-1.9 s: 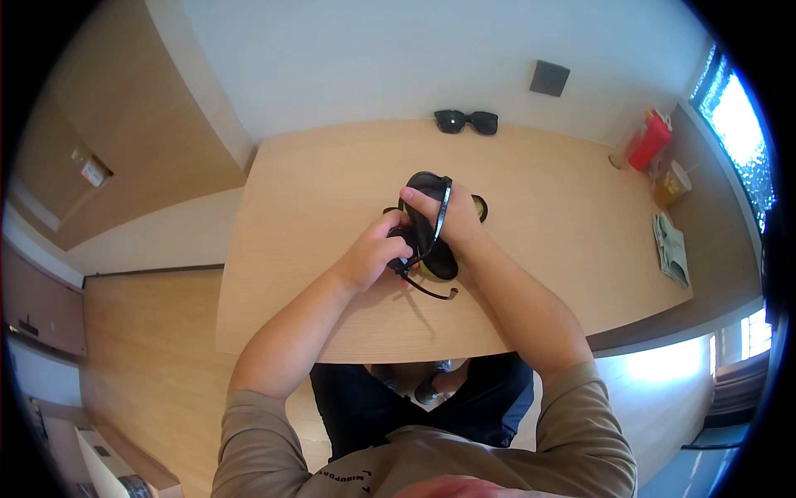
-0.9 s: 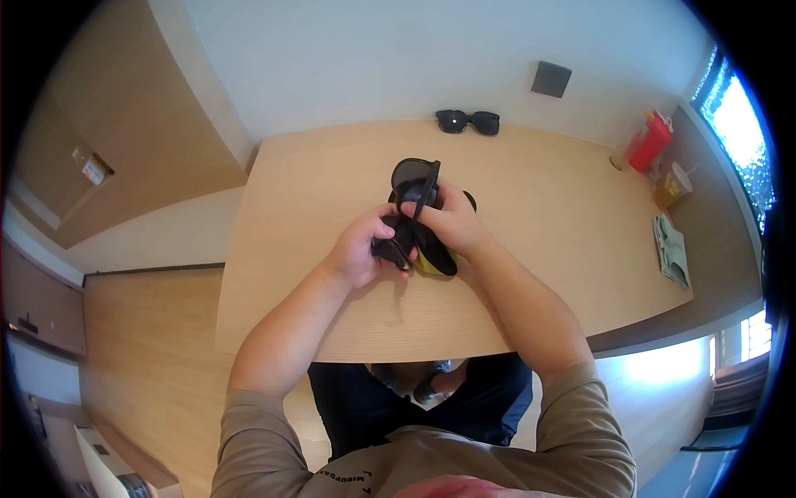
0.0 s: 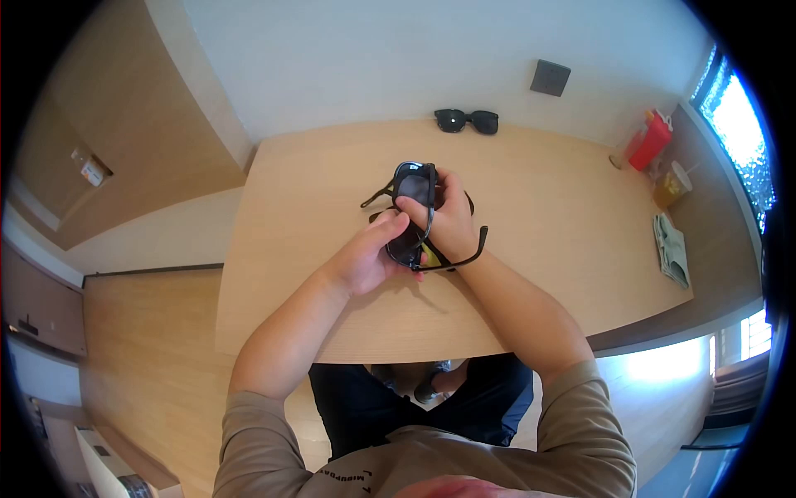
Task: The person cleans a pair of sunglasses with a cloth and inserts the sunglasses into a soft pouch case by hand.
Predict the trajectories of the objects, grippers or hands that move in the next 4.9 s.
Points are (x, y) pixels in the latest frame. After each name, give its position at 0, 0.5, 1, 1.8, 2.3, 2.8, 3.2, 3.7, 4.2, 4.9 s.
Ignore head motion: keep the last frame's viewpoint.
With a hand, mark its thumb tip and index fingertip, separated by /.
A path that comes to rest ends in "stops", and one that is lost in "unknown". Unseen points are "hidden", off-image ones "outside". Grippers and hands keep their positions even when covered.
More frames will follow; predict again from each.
black sunglasses: (412, 217) (416, 222) (423, 228) (428, 233) (426, 231) (418, 238) (418, 237) (419, 230) (418, 239) (411, 222)
yellow-green and black cloth: (429, 249) (405, 224) (401, 218) (416, 221) (419, 219) (415, 225) (415, 225) (422, 225) (414, 226) (430, 247)
left hand: (394, 211)/(423, 216) (399, 209)/(427, 218) (412, 220)/(436, 230) (432, 238)/(433, 244) (422, 229)/(426, 246) (411, 220)/(423, 242) (413, 221)/(420, 244) (413, 223)/(422, 246) (431, 266)/(426, 228) (410, 244)/(411, 227)
right hand: (401, 202)/(426, 172) (403, 203)/(427, 169) (408, 199)/(434, 175) (438, 174)/(442, 178) (443, 175)/(445, 169) (418, 188)/(420, 177) (422, 183)/(419, 183) (431, 178)/(419, 192) (406, 205)/(414, 179) (408, 218)/(408, 170)

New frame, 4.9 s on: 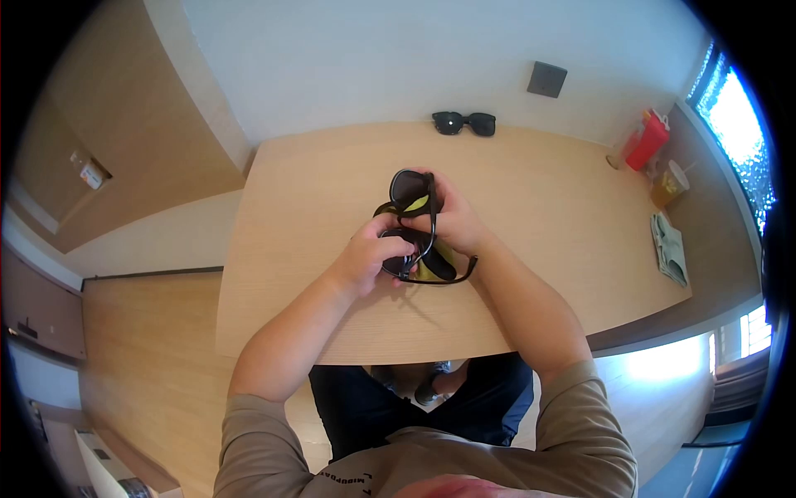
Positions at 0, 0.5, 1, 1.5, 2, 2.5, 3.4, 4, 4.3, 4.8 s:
black sunglasses: (410, 224) (406, 215) (408, 221) (401, 217) (398, 214) (398, 212) (377, 197) (381, 199) (392, 203) (396, 204)
left hand: (409, 245)/(411, 229) (397, 247)/(407, 222) (401, 253)/(409, 229) (395, 244)/(407, 220) (392, 240)/(405, 217) (381, 202)/(403, 213) (350, 192)/(379, 195) (356, 192)/(386, 197) (371, 198)/(395, 204) (372, 200)/(395, 206)
right hand: (408, 220)/(406, 173) (420, 198)/(413, 164) (409, 202)/(407, 177) (405, 216)/(399, 182) (403, 216)/(398, 194) (409, 228)/(394, 198) (392, 235)/(389, 232) (392, 237)/(388, 229) (390, 246)/(381, 226) (386, 249)/(381, 231)

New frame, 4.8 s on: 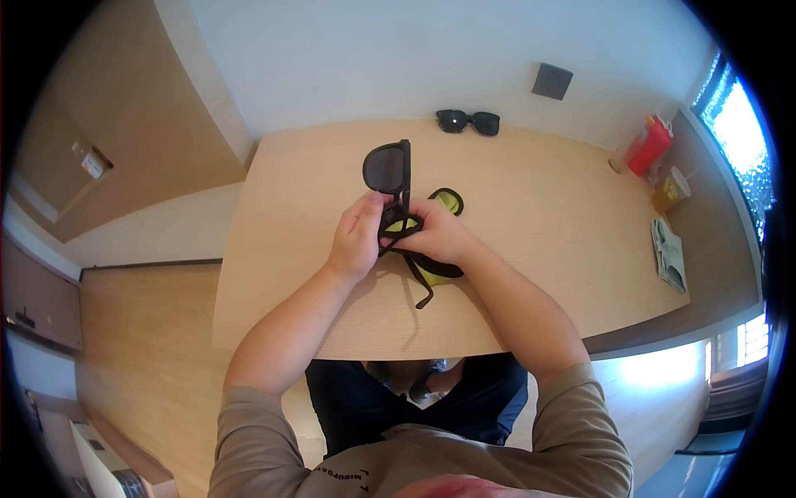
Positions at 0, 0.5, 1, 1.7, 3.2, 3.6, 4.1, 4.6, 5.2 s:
left hand: (373, 195)/(396, 202) (374, 196)/(398, 201) (375, 198)/(400, 199) (369, 199)/(400, 204) (361, 196)/(397, 207) (364, 198)/(398, 208) (369, 200)/(398, 208) (354, 198)/(400, 208) (356, 195)/(400, 207)

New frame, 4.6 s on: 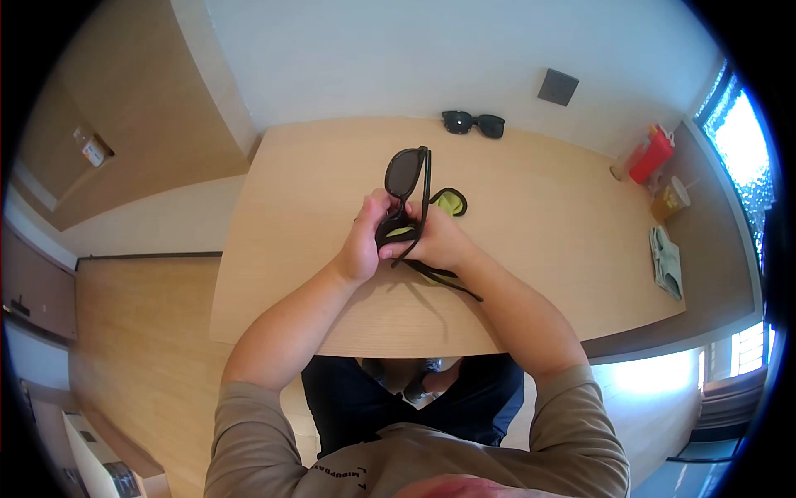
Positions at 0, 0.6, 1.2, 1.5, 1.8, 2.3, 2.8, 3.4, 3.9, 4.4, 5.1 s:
black sunglasses: (403, 205) (401, 204) (399, 206) (402, 204) (402, 207) (402, 206) (402, 209) (399, 205) (396, 202) (395, 201) (356, 181)
yellow-green and black cloth: (418, 256) (420, 256) (417, 248) (421, 247) (416, 244) (417, 242) (417, 249) (420, 257) (424, 253) (423, 252) (419, 227)
left hand: (362, 194)/(406, 206) (363, 191)/(407, 205) (371, 194)/(407, 207) (352, 191)/(408, 206) (347, 193)/(408, 208) (345, 193)/(408, 206) (352, 189)/(407, 207) (361, 186)/(403, 203) (366, 187)/(396, 198) (368, 184)/(394, 199) (324, 173)/(357, 181)
right hand: (383, 251)/(385, 224) (392, 244)/(385, 224) (392, 264)/(384, 227) (388, 251)/(384, 221) (386, 262)/(384, 225) (387, 255)/(385, 226) (386, 248)/(385, 226) (387, 237)/(389, 222) (393, 236)/(387, 227) (392, 225)/(387, 227) (418, 203)/(413, 188)

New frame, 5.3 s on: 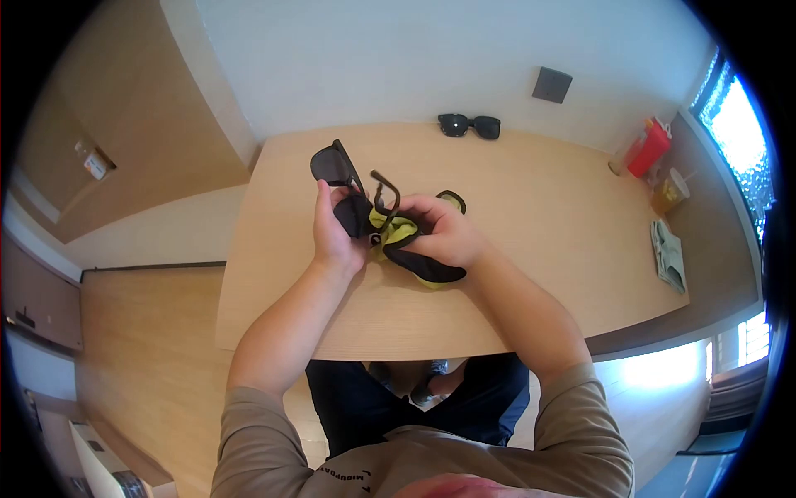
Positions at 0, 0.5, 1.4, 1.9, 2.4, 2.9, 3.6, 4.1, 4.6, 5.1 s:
black sunglasses: (351, 189) (376, 181) (380, 189) (378, 188) (372, 188) (382, 188) (379, 189) (374, 185) (380, 188) (380, 187)
yellow-green and black cloth: (417, 245) (423, 246) (443, 216) (419, 245) (432, 228) (449, 214) (423, 242) (426, 233) (434, 220) (418, 245)
left hand: (320, 183)/(353, 190) (384, 201)/(384, 183) (386, 213)/(390, 192) (375, 213)/(384, 192) (373, 212)/(377, 193) (381, 216)/(387, 195) (376, 213)/(385, 193) (374, 212)/(380, 190) (380, 216)/(385, 193) (380, 216)/(386, 192)
right hand: (400, 244)/(387, 212) (403, 228)/(402, 205) (448, 181)/(448, 167) (392, 242)/(390, 222) (419, 203)/(421, 182) (452, 177)/(455, 165) (399, 230)/(396, 211) (413, 206)/(411, 192) (431, 187)/(431, 179) (397, 225)/(397, 211)

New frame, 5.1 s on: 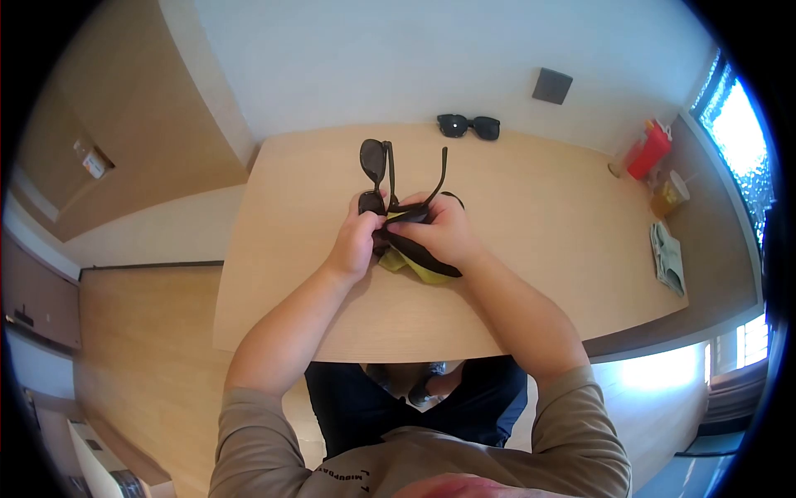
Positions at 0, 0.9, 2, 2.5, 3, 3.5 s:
black sunglasses: (378, 188) (394, 197) (381, 189) (387, 189) (395, 203) (402, 193)
yellow-green and black cloth: (415, 248) (431, 221) (468, 201) stops
left hand: (378, 217)/(384, 193) (395, 230)/(398, 201) (377, 217)/(383, 192) (379, 219)/(396, 202) (353, 202)/(408, 211) (352, 192)/(417, 227)
right hand: (394, 227)/(395, 212) (428, 180)/(426, 176) (396, 239)/(385, 198) (409, 228)/(393, 184) (417, 209)/(406, 179) (418, 198)/(409, 182)

